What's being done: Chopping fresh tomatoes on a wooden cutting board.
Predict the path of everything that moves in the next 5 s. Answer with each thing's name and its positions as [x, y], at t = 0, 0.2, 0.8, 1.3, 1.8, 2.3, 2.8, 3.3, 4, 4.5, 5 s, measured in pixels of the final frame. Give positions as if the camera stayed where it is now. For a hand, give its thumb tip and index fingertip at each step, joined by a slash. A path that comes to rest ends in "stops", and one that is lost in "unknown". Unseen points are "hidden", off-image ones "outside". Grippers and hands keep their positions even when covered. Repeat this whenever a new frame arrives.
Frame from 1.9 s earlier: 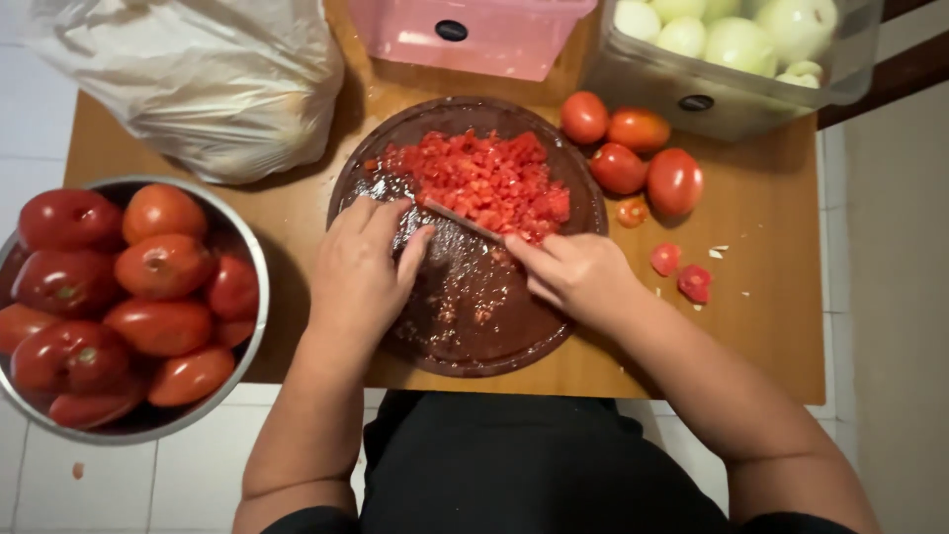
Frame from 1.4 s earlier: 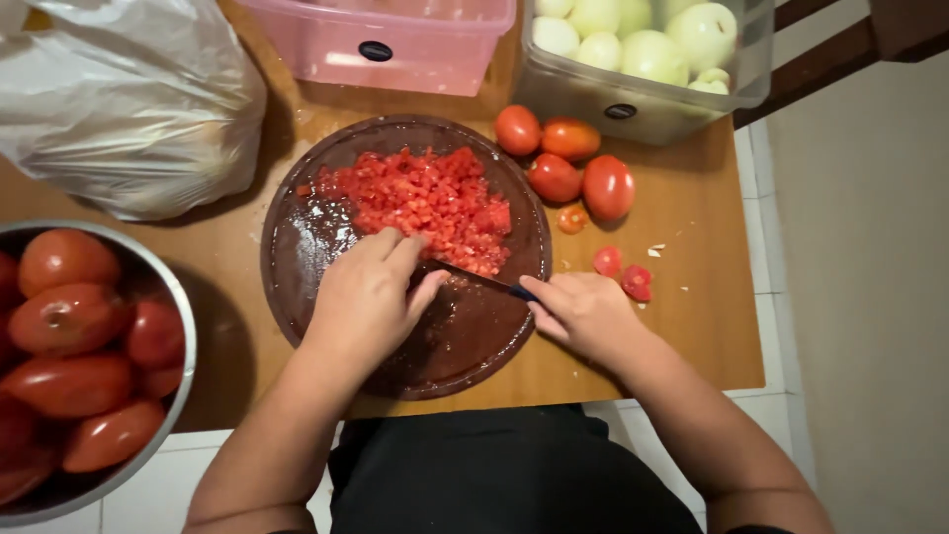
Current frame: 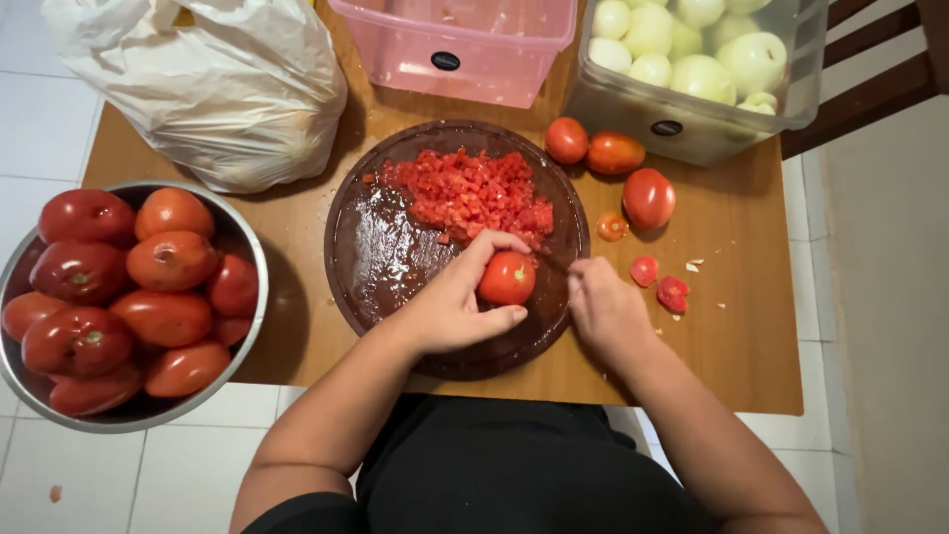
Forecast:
small kitchen knife: [558, 261] [542, 260] [531, 264] [579, 270] [539, 287] [518, 303] [505, 307] [499, 273] [491, 287] [515, 288] [485, 295]
red plum tomato: [507, 277] [516, 290] [536, 293] [508, 267] [470, 298] [470, 299] [467, 304] [429, 256] [426, 266] [450, 283] [453, 287]
tomato stem-end slice: hidden hidden hidden [608, 268] [604, 243] stops
left hand: [524, 324]/[527, 257] [531, 329]/[541, 271] [539, 332]/[557, 268] [515, 295]/[509, 240] [466, 327]/[470, 274] [466, 329]/[476, 282] [463, 333]/[476, 283] [427, 290]/[419, 226] [427, 294]/[429, 261] [446, 307]/[448, 278] [449, 312]/[444, 292]
right hand: [574, 282]/[573, 269] [575, 272]/[560, 268] [532, 323]/[580, 284] [603, 287]/[614, 308] [581, 319]/[550, 275] [558, 326]/[544, 298] [541, 324]/[530, 307] [545, 301]/[553, 291] [549, 312]/[533, 288] [576, 321]/[551, 288] [549, 326]/[519, 304]

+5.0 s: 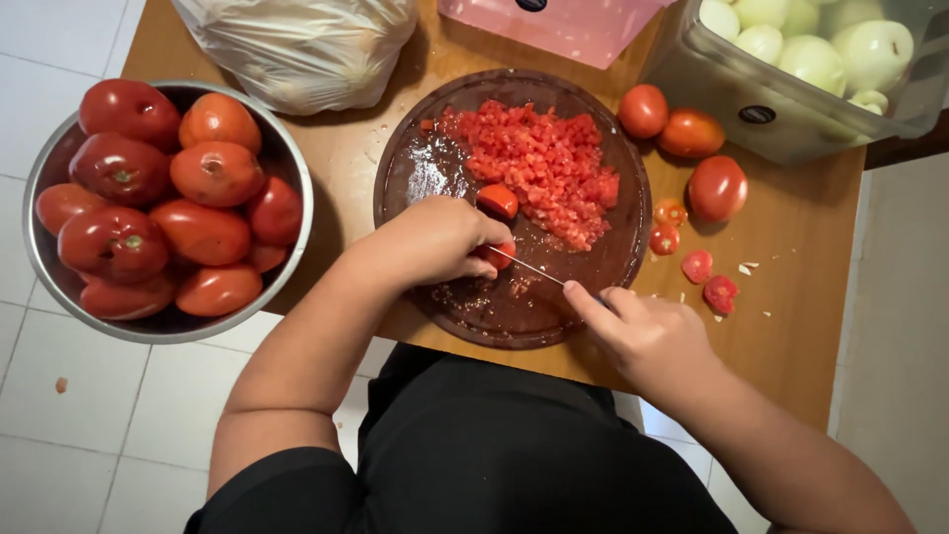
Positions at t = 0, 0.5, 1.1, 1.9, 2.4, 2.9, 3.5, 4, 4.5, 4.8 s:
small kitchen knife: [537, 271] [528, 273] [553, 241] [567, 275] [547, 256] [539, 257] [596, 256] [569, 261] [559, 252] [547, 229]
red plum tomato: [498, 255] [498, 255] [494, 243] [530, 264] [528, 264] [532, 262] [534, 262] [544, 250] stops
left hand: [492, 281]/[489, 260] [492, 279]/[484, 262] [502, 262]/[509, 237] [540, 285]/[521, 254] [536, 293]/[518, 249] [530, 282]/[520, 257] [515, 282]/[532, 230] [544, 273]/[526, 229] [539, 276]/[523, 234] [540, 279]/[519, 230]
right hand: [597, 316]/[571, 287] [564, 301]/[539, 273] [603, 282]/[582, 253] [613, 320]/[595, 287] [590, 310]/[574, 275] [585, 310]/[570, 277] [635, 317]/[626, 281] [601, 331]/[590, 292] [588, 318]/[580, 281] [576, 298]/[568, 261]

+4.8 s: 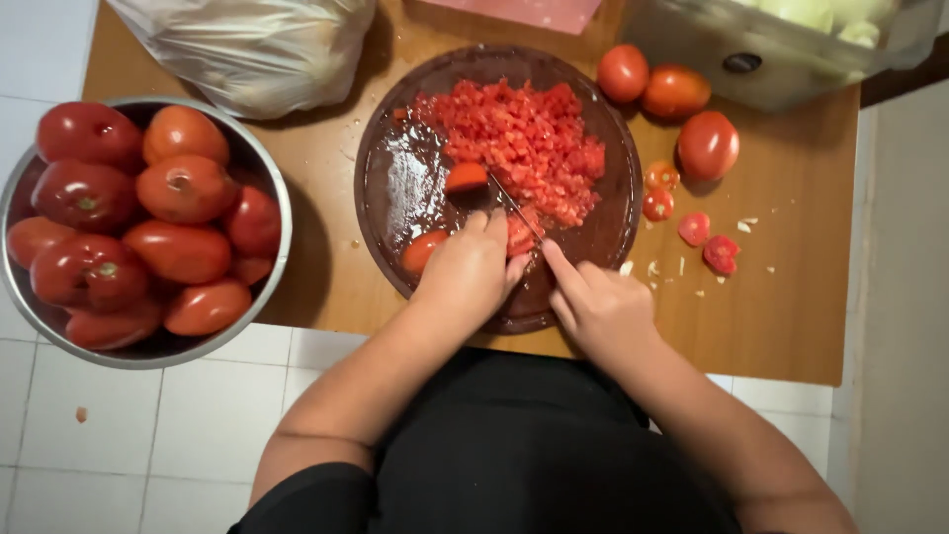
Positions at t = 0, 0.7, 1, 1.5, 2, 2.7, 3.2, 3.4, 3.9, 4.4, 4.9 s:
small kitchen knife: [520, 212] [508, 210] [498, 209] [516, 230] [525, 256] [544, 233] [543, 258] [545, 255] [525, 249] [513, 244] [496, 235]
tomato half: [466, 178] [466, 178] [466, 178] [466, 178] [466, 178] [453, 187] [495, 246] [495, 245] [493, 239] [462, 218] [471, 199]
left hand: [522, 263]/[496, 216] [512, 259]/[495, 229] [508, 252]/[490, 237] [504, 257]/[485, 247] [494, 236]/[479, 234] [476, 206]/[470, 190] [498, 258]/[520, 231] [499, 258]/[513, 236] [495, 250]/[508, 233] [478, 211]/[476, 192] [487, 212]/[480, 178]
right hand: [558, 279]/[545, 243] [549, 272]/[532, 237] [530, 264]/[517, 231] [555, 292]/[542, 256] [567, 311]/[551, 273] [600, 284]/[579, 256] [606, 299]/[579, 274] [608, 297]/[579, 270] [566, 280]/[538, 251] [564, 289]/[543, 256] [528, 271]/[506, 239]

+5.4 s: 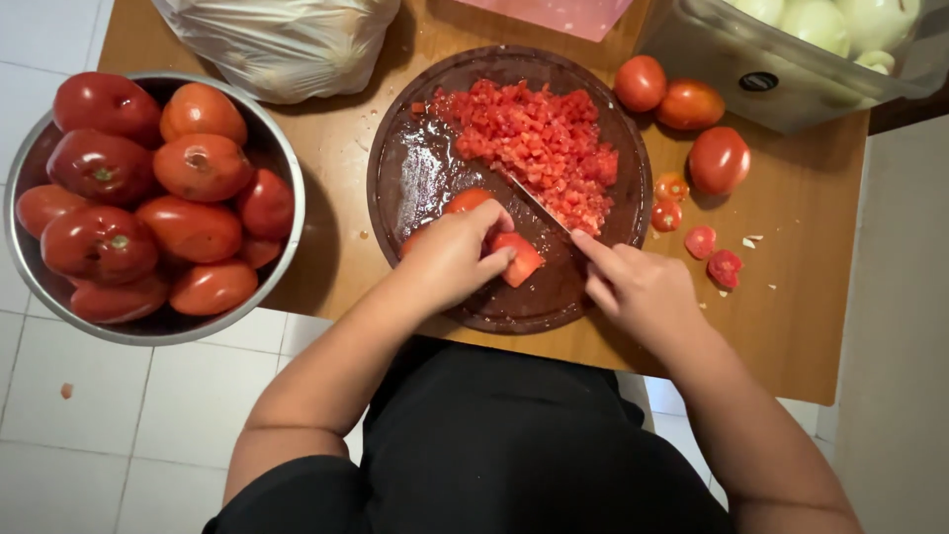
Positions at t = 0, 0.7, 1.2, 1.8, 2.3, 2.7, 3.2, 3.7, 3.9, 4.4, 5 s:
small kitchen knife: [546, 209] [546, 254] [526, 236] [513, 247] [499, 233] [561, 240] [544, 235] [519, 198] [536, 233] [519, 216] [528, 213]
tomato half: [516, 258] [512, 248] [515, 245] [512, 239] [514, 233] [515, 238] [524, 231] [521, 227] [522, 233] [522, 225] [515, 232]
left hand: [506, 256]/[504, 233] [519, 289]/[488, 235] [518, 285]/[488, 237] [515, 277]/[484, 244] [507, 277]/[484, 250] [495, 258]/[507, 211] [524, 255]/[507, 224] [525, 256]/[504, 228] [523, 257]/[504, 232] [519, 252]/[499, 227] [518, 268]/[496, 225]
right hand: [593, 269]/[579, 236] [588, 305]/[571, 274] [566, 284]/[548, 253] [549, 296]/[534, 263] [541, 283]/[524, 254] [604, 301]/[590, 270] [571, 301]/[562, 265] [546, 258]/[536, 224] [568, 296]/[556, 261] [548, 278]/[538, 244] [563, 279]/[552, 242]

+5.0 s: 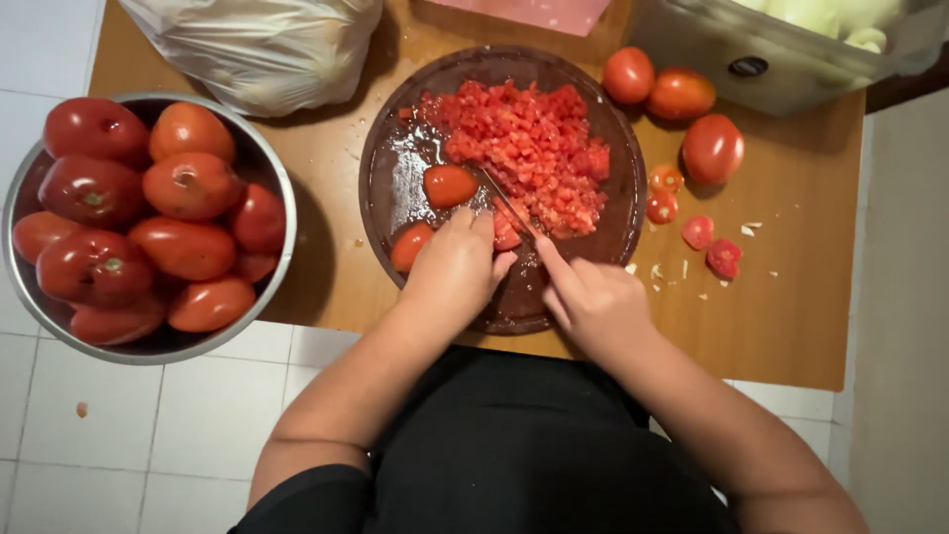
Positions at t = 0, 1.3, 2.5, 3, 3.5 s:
small kitchen knife: [515, 211] [510, 239] [554, 255] [530, 251] [543, 263]
tomato wedge: [411, 246] [411, 246] [502, 243] [505, 260] [504, 261]
left hand: [510, 266]/[485, 225] [497, 247]/[483, 248] [497, 256]/[494, 226] [503, 277]/[519, 242] [508, 275]/[518, 247]
right hand: [554, 274]/[540, 238] [549, 301]/[537, 262] [610, 294]/[586, 267] [577, 290]/[550, 257] [596, 304]/[570, 273]

